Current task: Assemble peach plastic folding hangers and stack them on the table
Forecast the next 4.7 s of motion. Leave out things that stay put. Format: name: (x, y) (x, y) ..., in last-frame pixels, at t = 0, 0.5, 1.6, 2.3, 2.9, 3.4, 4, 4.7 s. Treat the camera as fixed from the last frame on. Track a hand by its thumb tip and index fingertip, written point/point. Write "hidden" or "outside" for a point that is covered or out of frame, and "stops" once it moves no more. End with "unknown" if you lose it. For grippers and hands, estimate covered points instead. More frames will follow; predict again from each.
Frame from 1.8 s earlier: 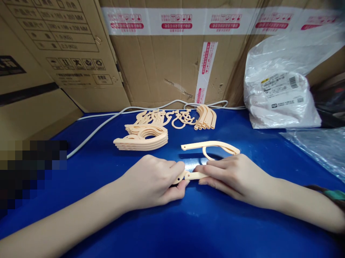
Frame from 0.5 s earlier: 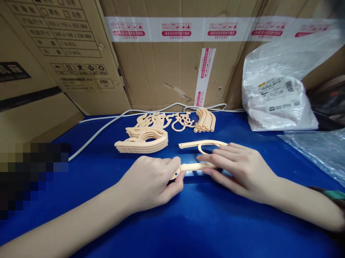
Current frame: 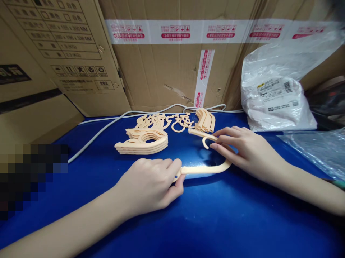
peach plastic folding hanger: (220, 166) (221, 177) (219, 179) (219, 177) (218, 176) (218, 175) (217, 175) (218, 179)
peach hanger extension arm: (177, 176) (181, 187) (190, 160) (192, 163) (194, 165) (199, 169) hidden hidden
left hand: (181, 173)/(172, 179) (182, 189)/(177, 192) (176, 168)/(185, 174) (189, 186)/(188, 174) (188, 186)/(189, 177) (186, 185)/(187, 187) (185, 184)/(194, 189) (179, 178)/(192, 182)
right hand: (214, 146)/(212, 147) (213, 153)/(207, 154) (216, 152)/(206, 151) (214, 152)/(206, 149) (214, 150)/(208, 147) (213, 151)/(208, 148) (212, 153)/(207, 150) (211, 159)/(203, 155)

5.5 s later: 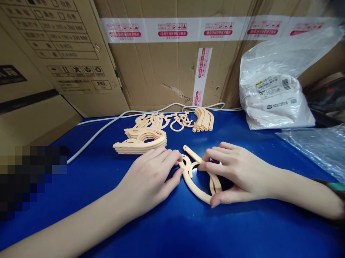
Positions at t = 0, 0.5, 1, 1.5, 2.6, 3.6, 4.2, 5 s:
peach plastic folding hanger: (204, 181) (182, 187) (179, 182) (178, 181) (177, 178) (189, 179) (191, 182) (189, 173)
peach hanger extension arm: hidden hidden hidden hidden (166, 111) (220, 143) (211, 159) (210, 162)
left hand: (181, 168)/(181, 166) (182, 175)/(183, 165) (180, 167)/(182, 167) (175, 166)/(178, 166) (170, 162)/(176, 164) (194, 182)/(197, 172) (194, 187)/(193, 186) (192, 179)/(191, 179)
right hand: (209, 206)/(200, 173) (208, 242)/(190, 189) (204, 179)/(203, 173) (194, 146)/(190, 142) (168, 109)/(170, 108) (213, 136)/(216, 146) (207, 162)/(213, 170) (210, 162)/(222, 177)

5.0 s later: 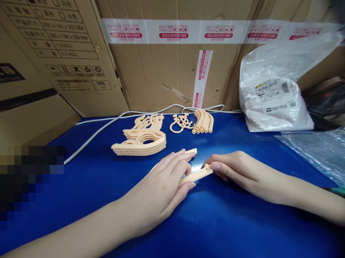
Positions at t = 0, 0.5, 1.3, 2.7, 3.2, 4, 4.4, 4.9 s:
peach plastic folding hanger: (189, 176) (191, 175) (193, 177) (194, 176) (193, 176) (194, 181) stops
peach hanger extension arm: (210, 166) (215, 169) (216, 175) (220, 169) (219, 173) (220, 178) (222, 179) (222, 180)
left hand: (191, 182)/(191, 182) (191, 183)/(191, 182) (191, 185)/(191, 183) (190, 184)/(193, 181) (190, 185)/(193, 180) (192, 188)/(189, 190) (193, 189)/(190, 193) (195, 190)/(189, 194)
right hand: (210, 165)/(222, 180) (208, 177)/(203, 180) (212, 176)/(199, 167) (209, 176)/(209, 185) (213, 176)/(202, 171) (211, 180)/(226, 184) (210, 184)/(228, 186) (209, 185)/(229, 188)

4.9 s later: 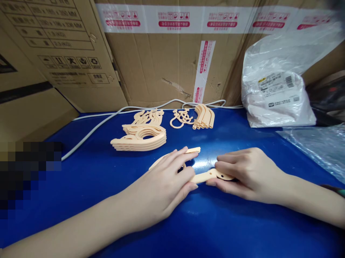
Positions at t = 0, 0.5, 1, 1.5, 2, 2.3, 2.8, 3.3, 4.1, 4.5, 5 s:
peach plastic folding hanger: (196, 178) (195, 180) (191, 190) (186, 182) (186, 185) (186, 186) (186, 184) (184, 186) (183, 195) (186, 181) (190, 176)
peach hanger extension arm: (224, 175) (225, 177) (232, 188) (227, 183) (225, 185) (223, 183) (224, 180) (213, 169) (202, 198) (210, 192) (199, 175)
left hand: (196, 184)/(190, 189) (194, 187)/(196, 185) (194, 179)/(196, 172) (188, 175)/(195, 161) (187, 171)/(193, 156) (187, 171)/(193, 155) (186, 171)/(194, 155) (187, 171)/(192, 154) (188, 168)/(189, 162) (178, 160)/(190, 156) (170, 164)/(190, 154)
right hand: (211, 179)/(230, 183) (212, 181)/(230, 182) (216, 193)/(236, 193) (220, 214)/(230, 187) (215, 218)/(222, 188) (214, 216)/(212, 185) (215, 213)/(209, 176) (208, 206)/(215, 180) (219, 255)/(213, 219) (223, 204)/(210, 206) (219, 177)/(209, 184)

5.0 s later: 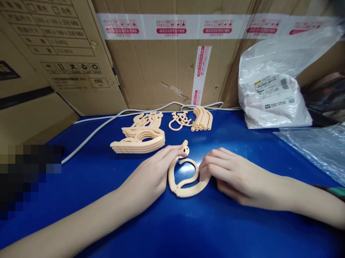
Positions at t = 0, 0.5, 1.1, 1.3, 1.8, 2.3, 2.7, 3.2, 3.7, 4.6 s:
peach plastic folding hanger: (188, 178) (190, 178) (200, 183) (200, 179) (196, 179) (193, 165) (193, 163) (143, 130) (141, 134) (141, 134)
left hand: (168, 166)/(187, 156) (174, 162)/(188, 157) (175, 181)/(193, 157) (184, 189)/(194, 157) (194, 200)/(193, 156) (192, 187)/(189, 148) (184, 178)/(188, 144) (138, 138)/(140, 113) (136, 140)/(138, 120) (138, 142)/(139, 120)
right hand: (216, 178)/(205, 185) (211, 171)/(211, 175) (207, 193)/(202, 168) (207, 212)/(196, 172) (206, 190)/(199, 161) unknown

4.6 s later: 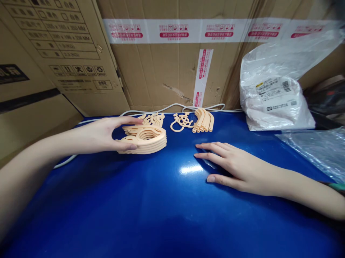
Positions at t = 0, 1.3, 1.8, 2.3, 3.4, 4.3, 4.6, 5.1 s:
peach plastic hanger hook: hidden hidden hidden (184, 117) (184, 117) (184, 115) (191, 123) (189, 159)
left hand: (141, 143)/(142, 121) (124, 131)/(125, 125) (121, 119)/(125, 116) (184, 181)/(193, 162) (185, 184)/(192, 162) (184, 183)/(191, 162) (184, 185)/(191, 163) (183, 183)/(193, 158)
right hand: (209, 180)/(195, 158) (208, 180)/(194, 158) (208, 180)/(195, 157) (208, 167)/(197, 150) (202, 152)/(196, 143) (183, 113)/(186, 117) (186, 123)/(190, 127) (201, 170)/(202, 174)

